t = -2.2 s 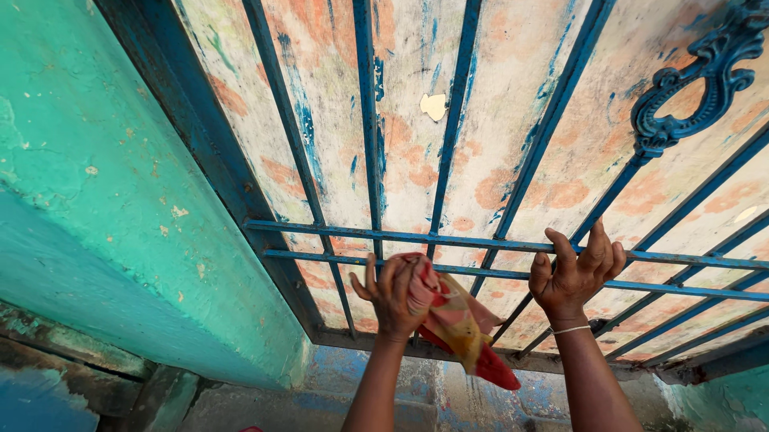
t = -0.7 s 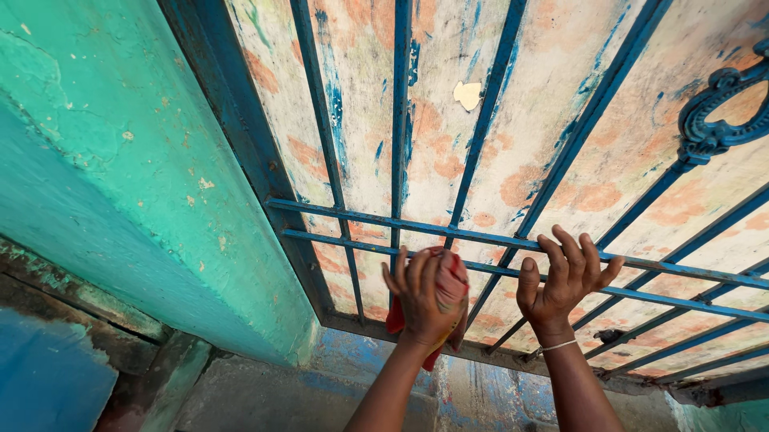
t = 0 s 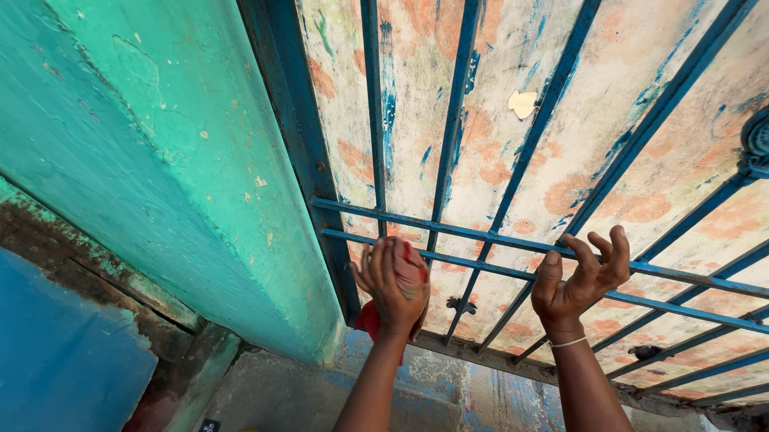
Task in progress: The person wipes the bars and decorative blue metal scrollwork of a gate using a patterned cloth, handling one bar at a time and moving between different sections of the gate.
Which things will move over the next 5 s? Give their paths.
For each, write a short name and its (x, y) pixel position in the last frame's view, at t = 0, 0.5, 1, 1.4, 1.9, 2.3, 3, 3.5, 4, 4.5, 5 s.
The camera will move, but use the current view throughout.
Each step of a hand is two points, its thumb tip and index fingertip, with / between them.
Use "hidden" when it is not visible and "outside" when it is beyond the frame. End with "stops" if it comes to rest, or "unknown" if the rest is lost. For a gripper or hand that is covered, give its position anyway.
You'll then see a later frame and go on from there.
red and yellow patterned cloth: (402, 286) (395, 295) (418, 301) (390, 285) (391, 284) (363, 287) (394, 282) (379, 294) (352, 280) (368, 296) (356, 267)
left hand: (428, 275)/(387, 245) (388, 263)/(359, 234) (431, 279)/(403, 245) (386, 256)/(351, 231) (395, 269)/(382, 236) (387, 267)/(381, 237) (398, 271)/(403, 244) (411, 273)/(409, 244) (382, 264)/(359, 230) (356, 257)/(335, 227) (340, 229)/(310, 196)
right hand: (552, 249)/(562, 237) (515, 238)/(516, 224) (513, 239)/(511, 228) stops

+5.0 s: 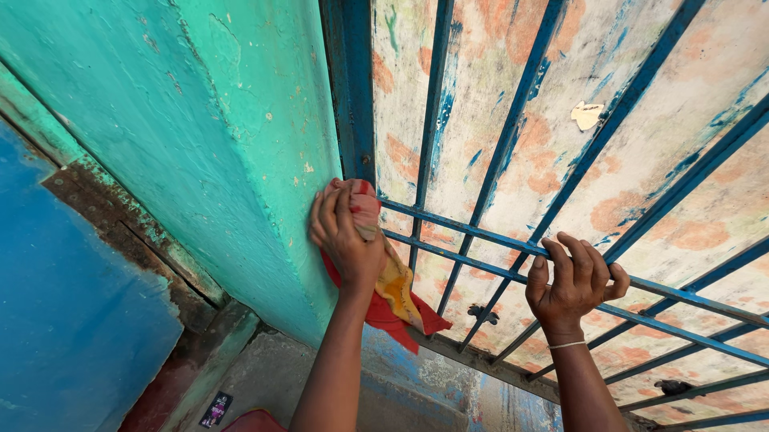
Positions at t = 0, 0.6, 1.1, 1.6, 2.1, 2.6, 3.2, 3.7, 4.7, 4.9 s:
red and yellow patterned cloth: (382, 264) (381, 264) (392, 268) (403, 275) (441, 256) (421, 274) (412, 276) (373, 266) (384, 270) (383, 266)
left hand: (371, 225)/(347, 188) (374, 220)/(373, 190) (389, 227)/(386, 197) (400, 247)/(406, 209) (450, 261)/(460, 225) (459, 260)/(467, 227) (453, 258)/(460, 223) (395, 232)/(398, 198) (366, 234)/(362, 192) (410, 248)/(407, 209)

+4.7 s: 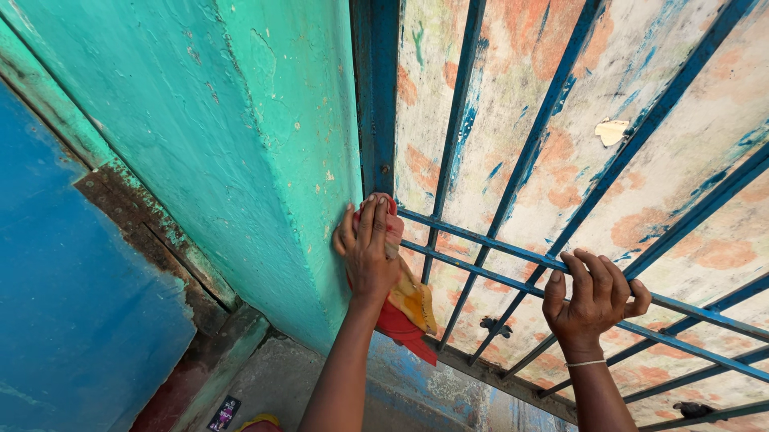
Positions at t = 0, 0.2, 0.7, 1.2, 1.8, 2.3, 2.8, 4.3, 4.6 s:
red and yellow patterned cloth: (399, 278) (399, 275) (400, 272) (395, 278) (440, 292) (455, 304) (519, 323) (484, 299) (571, 332)
left hand: (381, 242)/(381, 201) (425, 257)/(425, 219) (427, 259)/(426, 214) (424, 255)/(423, 216) (468, 271)/(474, 230) (459, 265)/(461, 224) (525, 306)/(545, 261) (493, 271)/(468, 233) (571, 296)/(578, 255)
right hand: (559, 267)/(561, 260) (556, 267)/(559, 260) (556, 268)/(560, 260) (558, 267)/(560, 261) (558, 267)/(560, 259) (565, 284)/(578, 272) (678, 287)/(691, 275) (630, 320)/(636, 310) (567, 332)/(598, 299)

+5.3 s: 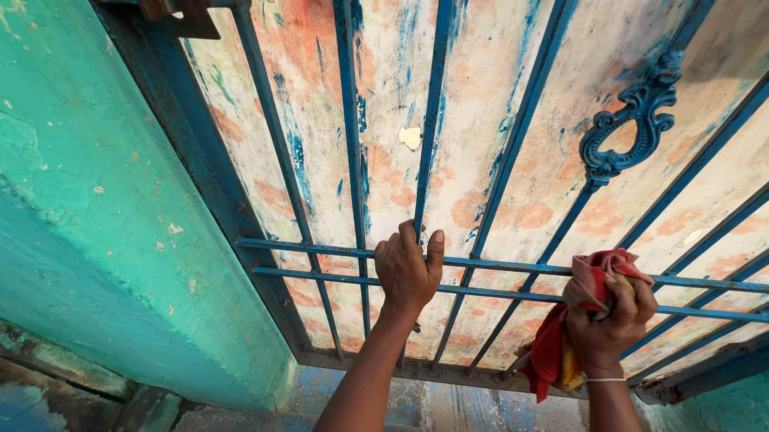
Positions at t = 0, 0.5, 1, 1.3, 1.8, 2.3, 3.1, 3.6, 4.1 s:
red and yellow patterned cloth: (579, 306) (448, 309) (544, 317) (454, 319) (598, 320) (503, 325) (471, 313) (585, 311) (497, 323)
right hand: (582, 285)/(611, 277) (447, 289)/(455, 271) (518, 282)/(539, 272) (458, 295)/(464, 266) (584, 282)/(617, 277) (510, 294)/(527, 270) (461, 297)/(476, 269) (568, 281)/(603, 271) (509, 291)/(529, 273)

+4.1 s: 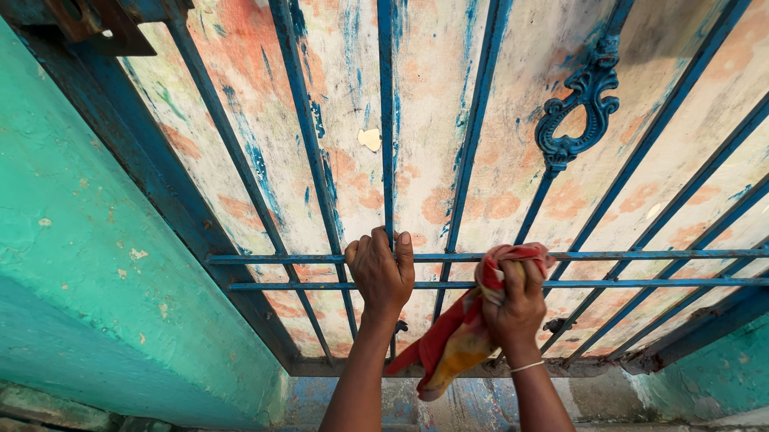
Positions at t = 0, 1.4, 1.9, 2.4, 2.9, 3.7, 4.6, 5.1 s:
red and yellow patterned cloth: (478, 312) (436, 326) (475, 312) (500, 326) (410, 361) (554, 332) (608, 251) (569, 284)
left hand: (405, 234)/(398, 241) (405, 236)/(397, 241) (403, 236)/(395, 240) (402, 234)/(396, 239) (399, 234)/(397, 241) (491, 249)/(486, 233) (546, 208)/(542, 239) (538, 205)/(537, 242)
right hand: (488, 279)/(504, 259) (442, 305)/(450, 285) (458, 294)/(469, 278) (508, 305)/(533, 288) (407, 346)/(414, 328) (567, 308)/(583, 282) (663, 212)/(681, 180) (587, 255)/(590, 237)

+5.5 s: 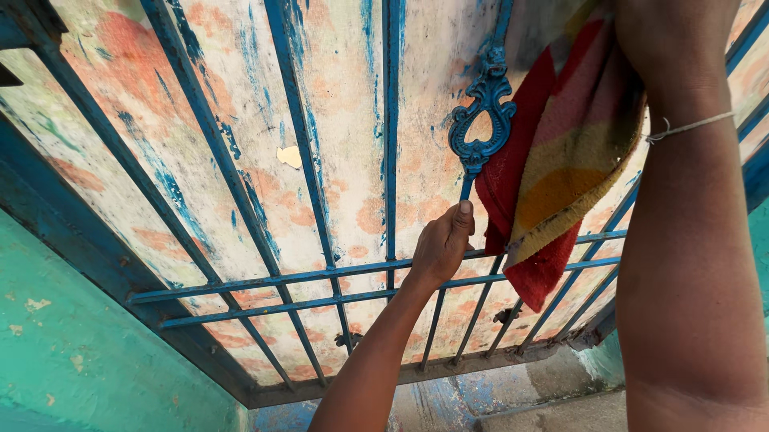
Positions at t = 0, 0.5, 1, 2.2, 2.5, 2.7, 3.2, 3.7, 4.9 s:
red and yellow patterned cloth: (500, 277) (501, 282) (524, 243) (487, 279) (498, 312) (539, 292) (485, 313) (607, 268) (547, 306)

